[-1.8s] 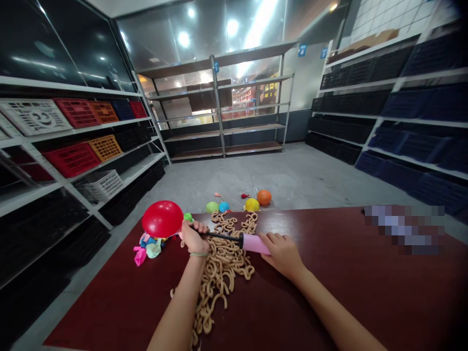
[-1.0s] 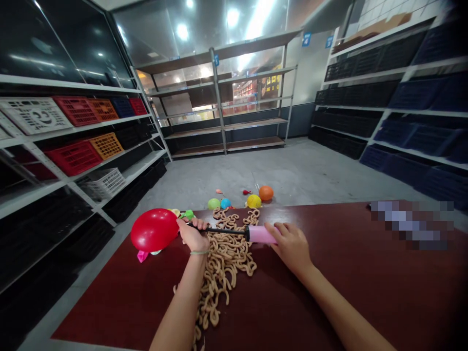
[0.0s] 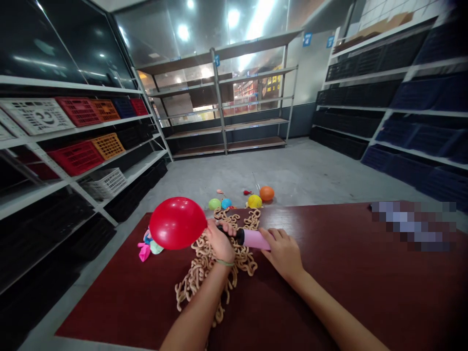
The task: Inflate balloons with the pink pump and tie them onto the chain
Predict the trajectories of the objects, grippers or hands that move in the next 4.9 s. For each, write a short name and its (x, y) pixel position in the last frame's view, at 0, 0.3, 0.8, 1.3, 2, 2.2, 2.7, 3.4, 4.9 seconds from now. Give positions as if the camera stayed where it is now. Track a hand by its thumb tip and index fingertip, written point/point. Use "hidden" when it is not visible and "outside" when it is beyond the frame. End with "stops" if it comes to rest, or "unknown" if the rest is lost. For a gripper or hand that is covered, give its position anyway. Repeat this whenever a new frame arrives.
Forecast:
red balloon: (178, 223) (164, 224) (184, 225) (171, 220) (165, 224) (170, 223) (153, 233) (147, 228) (192, 195)
pink hand pump: (252, 239) (262, 232) (251, 236) (255, 236) (249, 238) (245, 237) (255, 234) (257, 231) (249, 248)
left hand: (210, 216)/(216, 223) (196, 213)/(201, 219) (214, 214)/(221, 220) (204, 215)/(208, 223) (202, 214)/(205, 220) (209, 212)/(213, 217) (190, 215)/(200, 220) (184, 213)/(193, 218) (210, 224)/(209, 239)
right hand: (266, 244)/(261, 230) (280, 236)/(273, 223) (268, 243)/(262, 228) (273, 240)/(267, 226) (263, 244)/(261, 232) (261, 246)/(258, 231) (271, 240)/(268, 227) (273, 237)/(267, 223) (258, 255)/(259, 236)

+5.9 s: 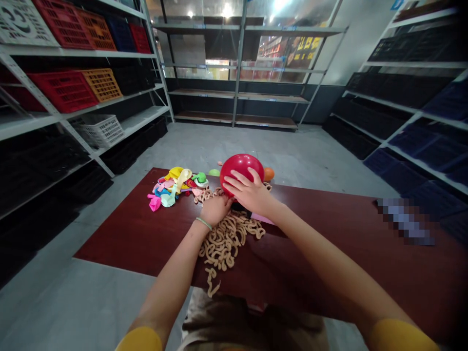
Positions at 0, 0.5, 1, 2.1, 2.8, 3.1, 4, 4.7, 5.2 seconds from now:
red balloon: (242, 175) (250, 178) (247, 173) (256, 174) (251, 170) (243, 168) (228, 159) (233, 160) (235, 170)
short beige cord piece: hidden hidden hidden (259, 178) (230, 183) (227, 181) (221, 185) (230, 187) (227, 189)
left hand: (233, 199)/(229, 204) (227, 196)/(229, 203) (230, 193)/(231, 200) (236, 195)/(238, 201) (231, 193)/(231, 194) (221, 186)/(224, 193) (209, 180)/(214, 190) (222, 186)/(220, 190) (222, 188)/(220, 191)
right hand: (236, 196)/(221, 189) (237, 194)/(231, 189) (245, 202)/(232, 196) (263, 156)/(256, 160) (233, 175)/(233, 178) (239, 182)/(235, 182) (232, 185)/(230, 194) (242, 184)/(242, 193) (235, 192)/(235, 198)

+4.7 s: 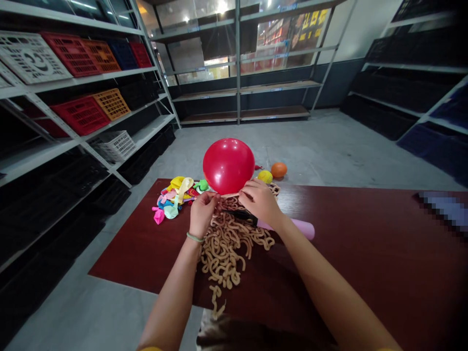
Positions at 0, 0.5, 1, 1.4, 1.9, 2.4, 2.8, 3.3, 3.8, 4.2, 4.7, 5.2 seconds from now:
red balloon: (229, 166) (232, 177) (231, 180) (228, 183) (233, 181) (232, 181) (234, 180) (232, 177) (228, 174) (239, 182) (230, 184) (232, 183)
short beige cord piece: (229, 196) (225, 199) (231, 197) (234, 196) (231, 196) (228, 196) (227, 198) (227, 200) (227, 204) stops
left hand: (221, 195)/(219, 199) (220, 197)/(219, 200) (224, 200)/(227, 194) (230, 202)/(230, 202) (238, 211)/(236, 209) (226, 196)/(231, 207) (226, 197)/(229, 199) (228, 200)/(229, 197) (229, 203)/(229, 199) (226, 208)/(228, 203) (224, 204)/(223, 201) (226, 203)/(227, 201)
right hand: (241, 192)/(242, 201) (233, 202)/(234, 208) (238, 198)/(238, 206) (243, 190)/(241, 198) (226, 201)/(234, 209) (236, 193)/(230, 196) (239, 197)/(235, 204) (235, 195)/(233, 193) (236, 195)/(235, 195) (234, 201)/(233, 201) stops

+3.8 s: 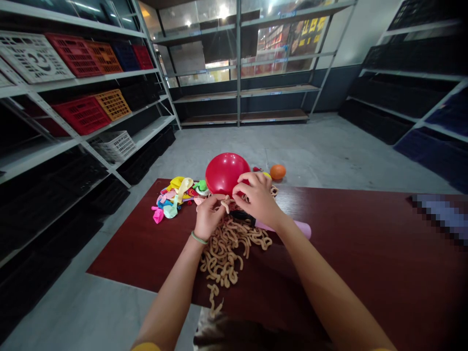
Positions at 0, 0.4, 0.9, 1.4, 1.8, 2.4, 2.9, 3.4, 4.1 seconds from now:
red balloon: (227, 175) (238, 182) (229, 184) (231, 183) (228, 180) (235, 134) (239, 159) hidden hidden
bright green balloon: (202, 184) (202, 184) (202, 184) (202, 184) (202, 184) (202, 184) (202, 184) (202, 187) (192, 192)
short beige cord piece: (226, 204) (228, 207) (223, 205) (226, 205) (222, 197) (249, 169) hidden hidden hidden
left hand: (228, 203)/(228, 199) (225, 208)/(227, 203) (223, 204)/(222, 201) (225, 203)/(226, 201) (216, 196)/(216, 196) (249, 183)/(246, 166) (217, 188)/(218, 184) (205, 196)/(206, 186) (195, 190)/(190, 194)
right hand: (234, 195)/(234, 195) (233, 200)/(232, 201) (229, 200)/(228, 200) (233, 198)/(231, 200) (241, 193)/(235, 192) (274, 172)/(267, 166) (250, 185)/(244, 185) (229, 203)/(227, 204) (234, 200)/(231, 201)

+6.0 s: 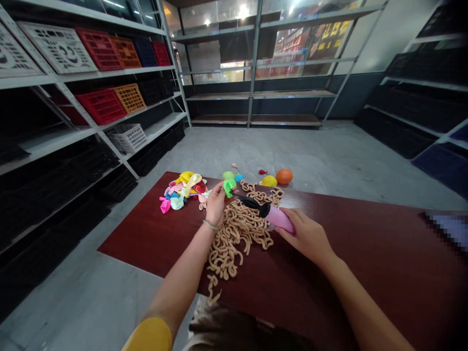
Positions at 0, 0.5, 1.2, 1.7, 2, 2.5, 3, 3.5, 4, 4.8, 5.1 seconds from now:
pink hand pump: (275, 215) (277, 212) (272, 214) (272, 214) (269, 214) (264, 215) (275, 211) (276, 212) (277, 210) (271, 216) (266, 217)
bright green balloon: (229, 186) (233, 184) (230, 188) (231, 188) (229, 189) (220, 193) (224, 161) (234, 157) (225, 155) (215, 174) (177, 159)
left hand: (229, 185)/(229, 181) (234, 188)/(231, 180) (229, 186)/(231, 182) (238, 190)/(231, 177) (238, 190)/(226, 179) (229, 188)/(236, 190) (236, 158)/(239, 169) (247, 167)/(248, 178) (238, 167)/(241, 178) (237, 182)/(240, 192) (207, 168)/(207, 177)
right hand: (280, 226)/(280, 209) (282, 223)/(283, 206) (278, 225)/(279, 209) (276, 225)/(279, 208) (272, 226)/(275, 209) (267, 226)/(269, 208) (268, 224)/(274, 208) (272, 223)/(276, 210) (275, 222)/(278, 209) (274, 226)/(276, 213) (272, 226)/(272, 213)

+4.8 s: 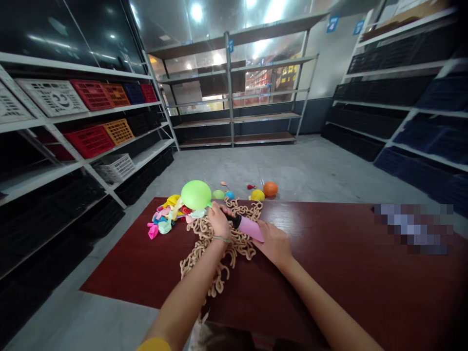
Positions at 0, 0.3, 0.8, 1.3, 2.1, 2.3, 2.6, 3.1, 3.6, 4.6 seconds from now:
bright green balloon: (196, 195) (162, 186) (180, 187) (206, 176) (184, 173) (173, 174) (206, 171) (196, 177) (166, 176) (193, 168)
left hand: (217, 200)/(221, 209) (190, 191)/(190, 198) (205, 190)/(206, 199) (224, 189)/(228, 199) (204, 181)/(206, 190) (200, 179)/(203, 187) (224, 187)/(228, 197) (219, 189)/(222, 198) (197, 184)/(200, 191) (211, 185)/(215, 194)

